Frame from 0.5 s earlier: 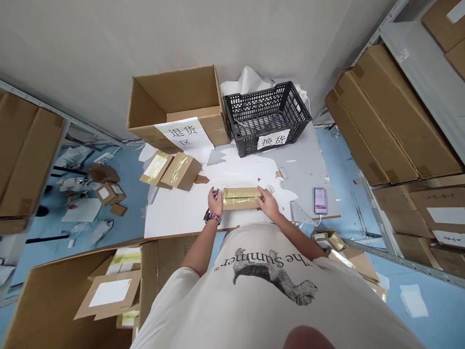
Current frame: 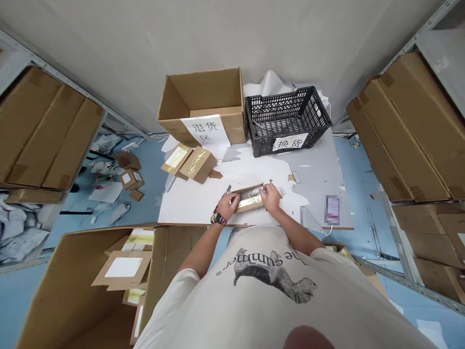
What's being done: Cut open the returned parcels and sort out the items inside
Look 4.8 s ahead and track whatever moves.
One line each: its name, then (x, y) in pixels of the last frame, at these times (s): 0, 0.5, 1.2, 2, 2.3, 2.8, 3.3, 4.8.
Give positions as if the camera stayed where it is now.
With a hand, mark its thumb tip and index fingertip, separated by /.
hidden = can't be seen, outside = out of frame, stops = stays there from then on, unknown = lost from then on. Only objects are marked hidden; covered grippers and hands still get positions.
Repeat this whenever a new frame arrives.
pink and yellow booklet: hidden hidden hidden (247, 198) (246, 198) (252, 190) (232, 183) (249, 182)
white packing wrap: (251, 194) (259, 195) (276, 183) (276, 183) (276, 183) (265, 186) (253, 187) (253, 187)
left hand: (239, 197)/(239, 196) (249, 206)/(247, 205) (249, 213)/(248, 195) (249, 212)/(243, 186) (248, 211)/(243, 187) (251, 192)/(250, 185) (226, 182)/(224, 183) (229, 191)/(228, 193)
right hand: (261, 189)/(260, 190) (251, 212)/(250, 208) (271, 199)/(267, 194) (249, 208)/(251, 194) (253, 205)/(252, 198) (259, 188)/(259, 189) (265, 192)/(261, 182) (262, 179)/(261, 175)

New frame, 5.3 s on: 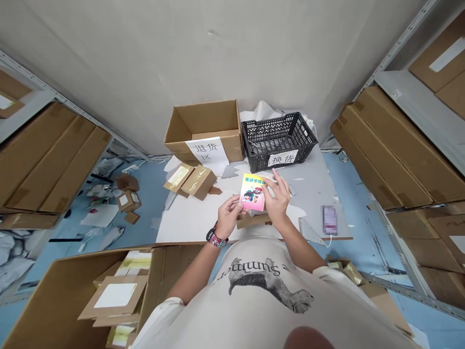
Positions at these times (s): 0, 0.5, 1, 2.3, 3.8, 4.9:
small taped cardboard parcel with white and teal label: (254, 218) (254, 218) (254, 218) (250, 215) outside hidden
pink and yellow booklet: (253, 192) (250, 187) (240, 181) (212, 136) stops
white packing wrap: (252, 200) (252, 200) (252, 200) (256, 210) outside hidden
left hand: (244, 203)/(243, 197) (241, 196)/(241, 192) (231, 180)/(230, 181) (257, 209)/(256, 204) (457, 298)/(452, 284) (201, 194)/(189, 182)
right hand: (264, 187)/(262, 178) (258, 184)/(268, 167) (258, 191)/(258, 183) (269, 208)/(270, 208) outside (242, 216)/(240, 215)

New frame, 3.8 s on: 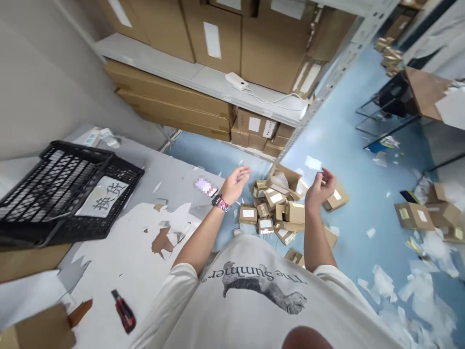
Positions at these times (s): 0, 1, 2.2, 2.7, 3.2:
small taped cardboard parcel with white label: (36, 332) outside (156, 265) (150, 260) (132, 278)
left hand: (248, 176)/(247, 170) outside (149, 282)/(127, 286) (124, 293)/(135, 286) (115, 308)/(142, 283)
right hand: (319, 175)/(320, 170) (113, 311)/(114, 309) (155, 250)/(162, 243) (156, 240)/(161, 242) (123, 294)/(115, 285)

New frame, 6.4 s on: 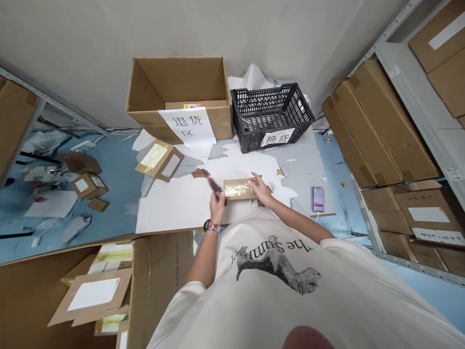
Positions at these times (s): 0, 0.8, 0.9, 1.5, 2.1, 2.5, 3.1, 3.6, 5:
red and black utility knife: (215, 187) (239, 191) (238, 192) (271, 187) (288, 189) (277, 193) (265, 192) (280, 185) (274, 198)
left hand: (220, 193)/(222, 194) (230, 200)/(227, 182) (231, 200)/(227, 182) (231, 199)/(226, 184) (230, 199)/(226, 184) (249, 190)/(250, 179) (250, 187)/(251, 180) (251, 190)/(254, 185) (255, 196)/(253, 187)
right hand: (248, 183)/(249, 177) (243, 194)/(235, 189) (243, 194)/(235, 188) (282, 189)/(269, 183) (296, 193)/(286, 186) (283, 199)/(277, 190) (274, 198)/(268, 189) (284, 191)/(280, 184) (272, 195)/(276, 201)

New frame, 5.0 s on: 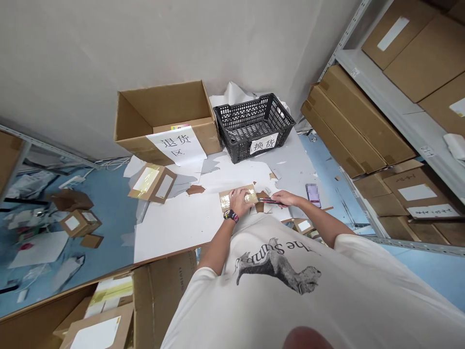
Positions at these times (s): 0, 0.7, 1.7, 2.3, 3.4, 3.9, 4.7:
small taped cardboard parcel with white label: (238, 199) (239, 199) (240, 199) (240, 198) (240, 201) (239, 186) (241, 194)
red and black utility knife: (271, 201) (207, 206) (215, 221) (198, 224) (200, 212) (200, 216) (196, 203)
left hand: (253, 202)/(250, 193) (208, 208)/(207, 206) (215, 222)/(218, 221) (203, 231)/(199, 224) (203, 221)/(198, 216) (223, 205)/(224, 196) (207, 206)/(206, 204)
right hand: (269, 198)/(274, 203) (237, 209)/(233, 198) (237, 206)/(237, 206) (235, 201)/(231, 192) (237, 202)/(233, 192) (258, 188)/(254, 186) (257, 187)/(254, 184)

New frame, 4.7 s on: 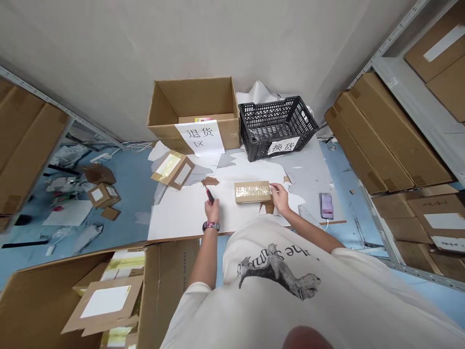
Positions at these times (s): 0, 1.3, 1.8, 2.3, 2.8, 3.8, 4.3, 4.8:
red and black utility knife: (209, 194) (245, 189) (277, 188) (297, 190) (289, 195) (301, 180) (280, 189) (281, 189)
left hand: (219, 198)/(217, 196) (242, 199)/(236, 181) (242, 199)/(235, 182) (240, 198)/(235, 182) (257, 189)/(258, 179) (258, 187)/(260, 182) (265, 198)/(262, 188) (264, 200)/(262, 190)
right hand: (270, 187)/(267, 184) (253, 191)/(243, 188) (284, 191)/(272, 188) (302, 194)/(290, 190) (289, 197)/(284, 188) (301, 184)/(302, 180) (285, 188)/(281, 192) (284, 187)/(282, 190)

